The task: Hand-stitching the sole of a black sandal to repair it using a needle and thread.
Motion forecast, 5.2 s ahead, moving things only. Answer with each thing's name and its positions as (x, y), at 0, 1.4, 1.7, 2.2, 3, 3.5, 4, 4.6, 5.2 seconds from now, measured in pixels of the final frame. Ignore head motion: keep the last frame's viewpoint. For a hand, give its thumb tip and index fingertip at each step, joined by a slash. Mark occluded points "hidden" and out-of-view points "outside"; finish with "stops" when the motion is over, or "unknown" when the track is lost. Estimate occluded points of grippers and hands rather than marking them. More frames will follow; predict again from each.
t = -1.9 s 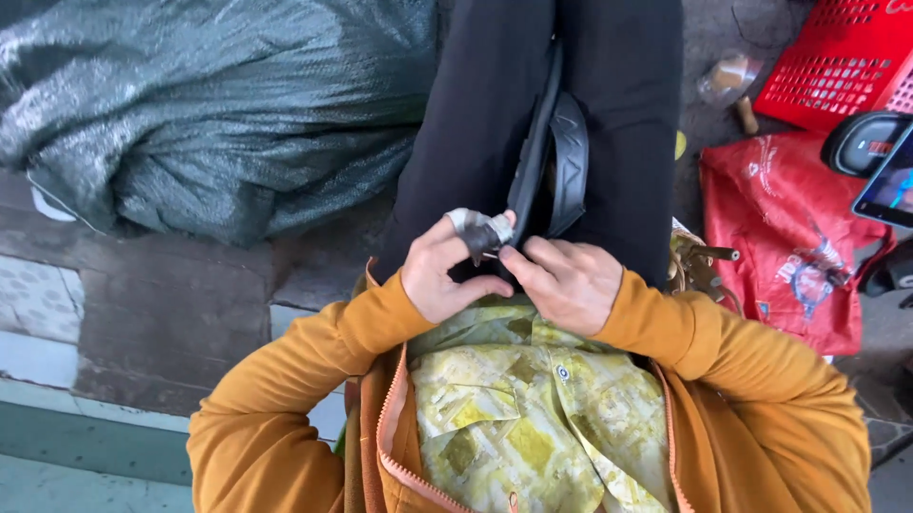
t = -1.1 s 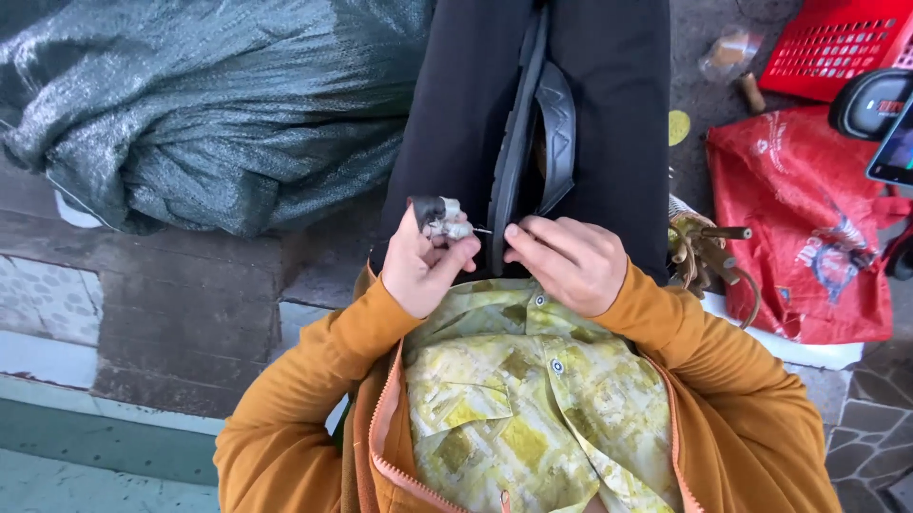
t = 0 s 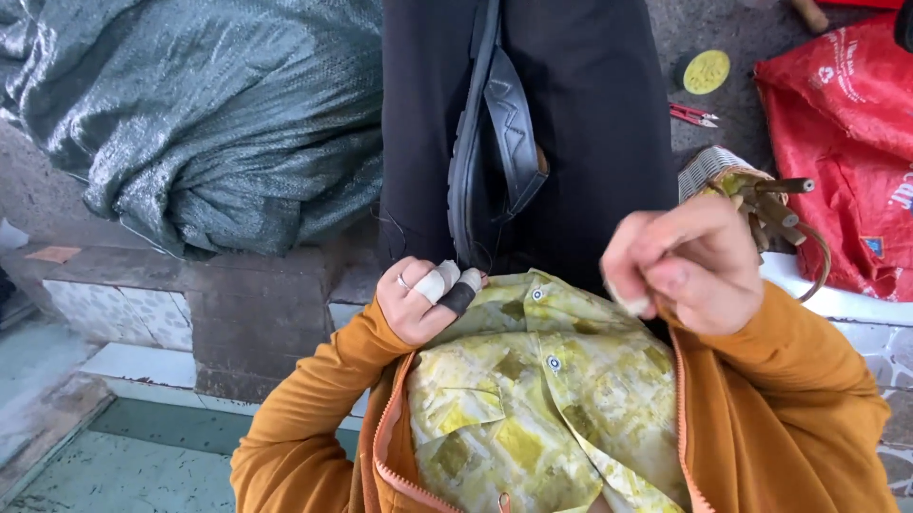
wooden-handled stitching awl: (659, 296) (462, 236) (508, 248) (504, 249) (489, 249) (502, 247) (485, 254) (502, 254) (493, 266)
thin black thread: (397, 232) (326, 232) (378, 238) (446, 246) hidden hidden hidden hidden (371, 240)
left hand: (478, 271)/(471, 276) (254, 234)/(311, 241) (424, 254)/(415, 280) (469, 275)/(434, 244) (480, 271)/(453, 222) (468, 268)/(451, 238) (467, 276)/(449, 230) (469, 281)/(466, 286) (472, 282)/(457, 284)
right hand: (658, 268)/(642, 258) (475, 225)/(442, 202) (509, 237)/(474, 215) (527, 255)/(499, 238) (501, 248)/(465, 229) (524, 261)/(499, 235) (509, 259)/(481, 242) (521, 262)/(496, 250) (500, 263)/(475, 236)

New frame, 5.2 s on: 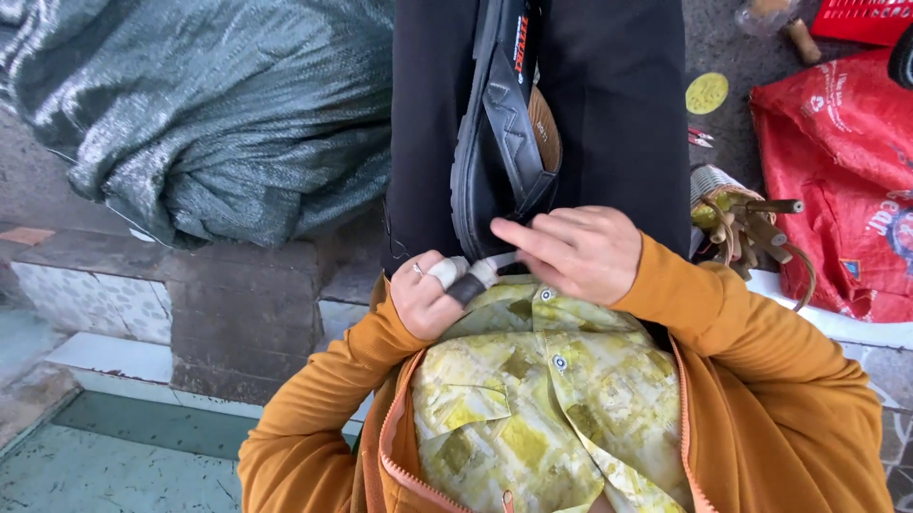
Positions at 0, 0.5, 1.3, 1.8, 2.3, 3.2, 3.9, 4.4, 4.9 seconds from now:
black sandal: (502, 135) (511, 117) (514, 123) (504, 128) (501, 132) (487, 129) (473, 144) (478, 146) (513, 153)
wooden-handled stitching awl: (514, 258) (493, 214) (505, 242) (525, 216) (503, 220) (493, 231) (433, 244) (446, 242) (519, 257)
thin black thread: (388, 228) (414, 232) (453, 237) hidden hidden hidden hidden hidden hidden
left hand: (487, 275)/(471, 277) (311, 200)/(359, 211) (452, 242)/(426, 220) (478, 250)/(448, 191) (462, 249)/(437, 187) (441, 245)/(415, 187) (411, 257)/(390, 190) (435, 273)/(406, 198) (487, 283)/(470, 223)
right hand: (520, 256)/(498, 227) (493, 202)/(462, 186) (519, 240)/(499, 221) (536, 222)/(500, 207) (510, 227)/(471, 207) (513, 240)/(474, 216) (454, 264)/(413, 238) (457, 260)/(416, 232) (533, 265)/(484, 248)

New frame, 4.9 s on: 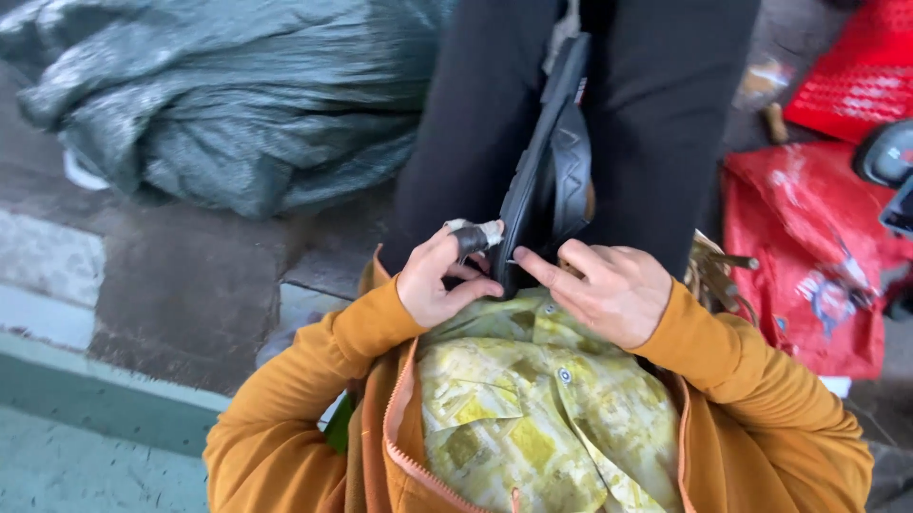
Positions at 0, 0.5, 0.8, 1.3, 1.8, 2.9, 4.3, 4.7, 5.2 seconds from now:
black sandal: (548, 164) (552, 162) (538, 159) (539, 165) (541, 163) (533, 164) (557, 159) (540, 159) (501, 226)
wooden-handled stitching awl: (542, 265) (535, 263) (538, 271) (520, 256) (522, 256) (517, 267) (548, 270) (525, 262) (567, 286)
left hand: (501, 285)/(494, 224) (517, 282)/(503, 221) (511, 275)/(485, 216) (498, 283)/(473, 218) (500, 283)/(479, 221) (471, 273)/(455, 200) (512, 288)/(507, 241) (504, 285)/(480, 206) (412, 287)/(419, 207)
right hand: (553, 274)/(510, 250) (553, 276)/(509, 248) (564, 282)/(521, 257) (540, 269)/(505, 245) (543, 269)/(503, 241) (532, 284)/(503, 251) (573, 282)/(523, 252) (561, 280)/(510, 246) (542, 288)/(538, 251)

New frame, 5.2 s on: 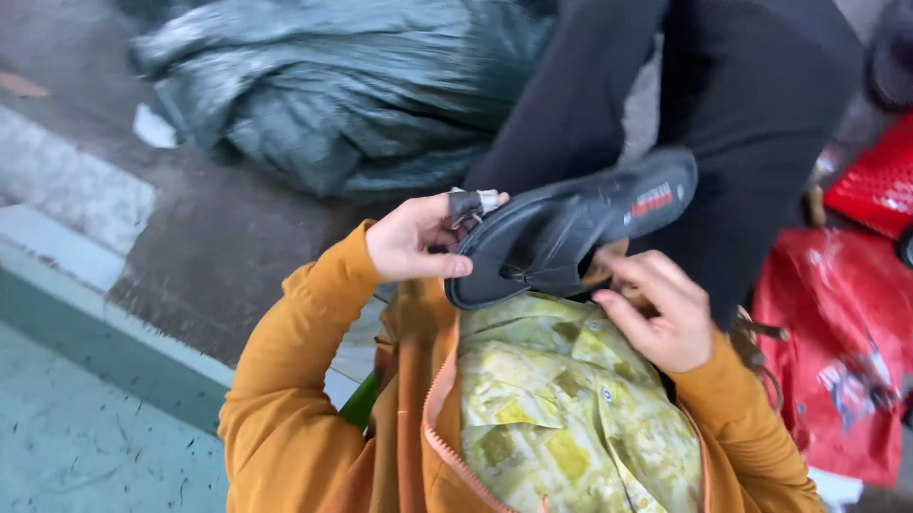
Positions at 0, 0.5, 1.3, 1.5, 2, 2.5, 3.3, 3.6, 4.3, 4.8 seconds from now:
black sandal: (571, 228) (549, 204) (556, 194) (557, 195) (559, 195) (566, 197) (632, 197) (627, 194) (633, 206) (618, 190)
wooden-handled stitching awl: (628, 292) (566, 269) (510, 249) (511, 249) (512, 254) (516, 256) (614, 292) (575, 278) (596, 283) (648, 291)
thin black thread: hidden hidden hidden hidden hidden hidden (472, 240) (468, 238) (461, 244) (608, 275)
left hand: (479, 266)/(500, 194) (442, 201)/(453, 170) (471, 267)/(480, 199) (472, 270)/(480, 205) (475, 276)/(483, 211) (480, 283)/(489, 214) (584, 312)/(584, 250) (579, 306)/(573, 243) (574, 286)/(574, 252) (587, 292)/(596, 266)
right hand: (601, 291)/(606, 254) (543, 264)/(538, 253) (515, 262)/(491, 229) (515, 264)/(491, 231) (520, 271)/(492, 234) (523, 271)/(499, 240) (622, 309)/(591, 268) (596, 292)/(581, 257) (603, 299)/(602, 279) (654, 310)/(622, 279)

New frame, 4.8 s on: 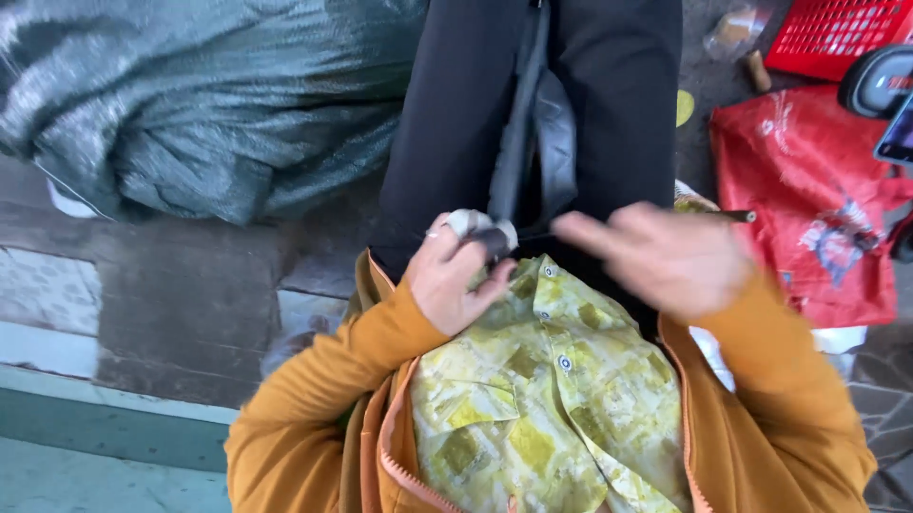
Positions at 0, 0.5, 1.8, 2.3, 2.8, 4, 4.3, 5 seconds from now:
black sandal: (531, 135) (531, 135) (531, 135) (474, 161) (458, 195) (471, 200) (475, 202) (511, 139)
wooden-handled stitching awl: (578, 239) (528, 252) (560, 199) (555, 248) (598, 236) (613, 235) (622, 239) hidden
thin black thread: (532, 237) (513, 255) (490, 138) hidden hidden (388, 194) hidden hidden
left hand: (515, 261)/(515, 233) (505, 289)/(501, 286) outside/(451, 5) (395, 255)/(366, 177) (274, 122)/(330, 125) (205, 159)/(340, 111) (287, 160)/(352, 118) (492, 263)/(444, 180)
right hand: (590, 256)/(548, 236) (559, 258)/(537, 255) (565, 209)/(546, 197) (516, 263)/(505, 204) (568, 236)/(562, 207) (580, 237)/(577, 202) (593, 231)/(595, 194) (505, 254)/(495, 243)

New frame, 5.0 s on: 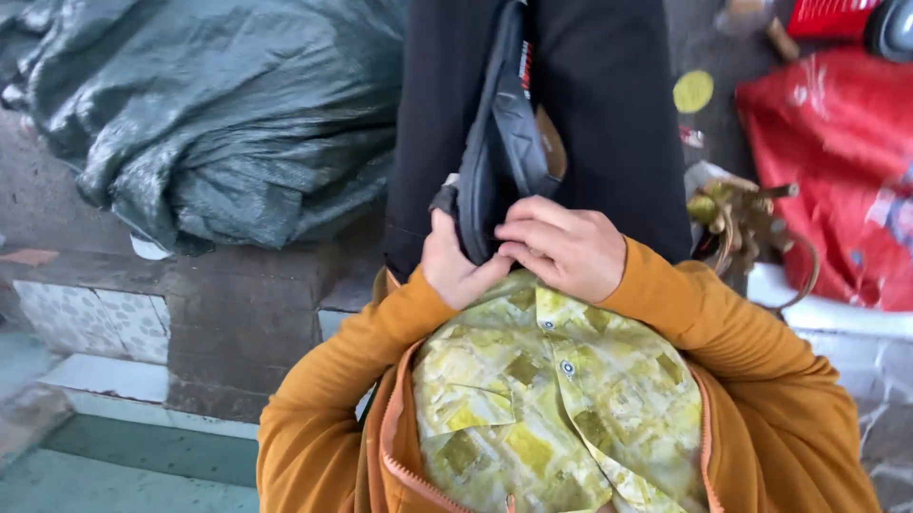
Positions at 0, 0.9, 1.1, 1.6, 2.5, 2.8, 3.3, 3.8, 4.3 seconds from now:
wooden-handled stitching awl: hidden (534, 225) (471, 229) (500, 233) (527, 240) (510, 235) (484, 226) (492, 220) (468, 222)
left hand: (500, 260)/(447, 184) (487, 261)/(452, 178) (491, 266)/(454, 179) (488, 265)/(456, 179) (488, 264)/(446, 223) (473, 261)/(434, 254) (481, 265)/(420, 198) (475, 262)/(449, 207) (482, 261)/(457, 215)
right hand: (504, 244)/(493, 234) (520, 229)/(501, 193) (481, 219)/(464, 182) (514, 242)/(507, 227) (555, 238)/(529, 226) (516, 243)/(471, 224) (515, 237)/(471, 210) (516, 226)/(476, 204) (502, 231)/(471, 209)

